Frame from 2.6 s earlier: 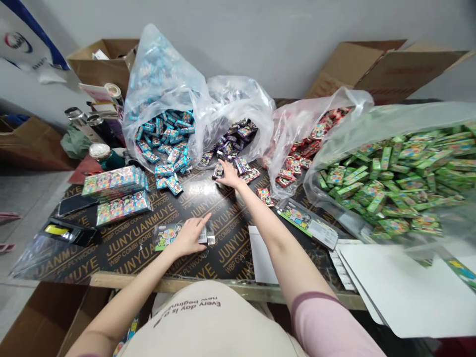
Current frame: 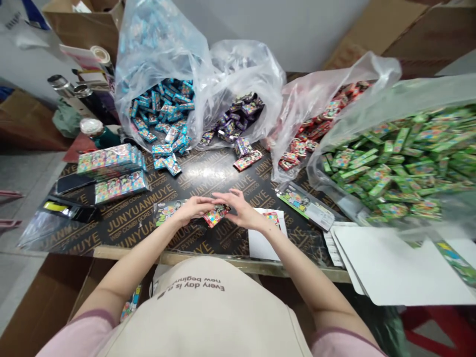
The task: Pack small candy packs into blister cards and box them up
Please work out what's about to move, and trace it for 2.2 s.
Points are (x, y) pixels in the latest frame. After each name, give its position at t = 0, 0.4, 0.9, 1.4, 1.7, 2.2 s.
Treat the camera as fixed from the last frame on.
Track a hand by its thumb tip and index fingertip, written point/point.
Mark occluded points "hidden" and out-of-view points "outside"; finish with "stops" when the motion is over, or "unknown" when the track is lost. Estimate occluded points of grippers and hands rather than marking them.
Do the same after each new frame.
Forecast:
red candy pack: (216, 214) (213, 204) (214, 209) hidden hidden hidden
printed blister card in clear sleeve: (177, 211) (177, 211) (182, 210) (194, 212) stops
left hand: (214, 206)/(216, 202) (212, 204)/(211, 200) (196, 221)/(197, 188) (208, 219)/(206, 188) (207, 218)/(207, 195) (207, 219)/(210, 199)
right hand: (229, 209)/(216, 192) (215, 216)/(216, 189) (214, 223)/(216, 194) (264, 193)/(281, 175) (338, 180)/(372, 161) (345, 165)/(381, 154)

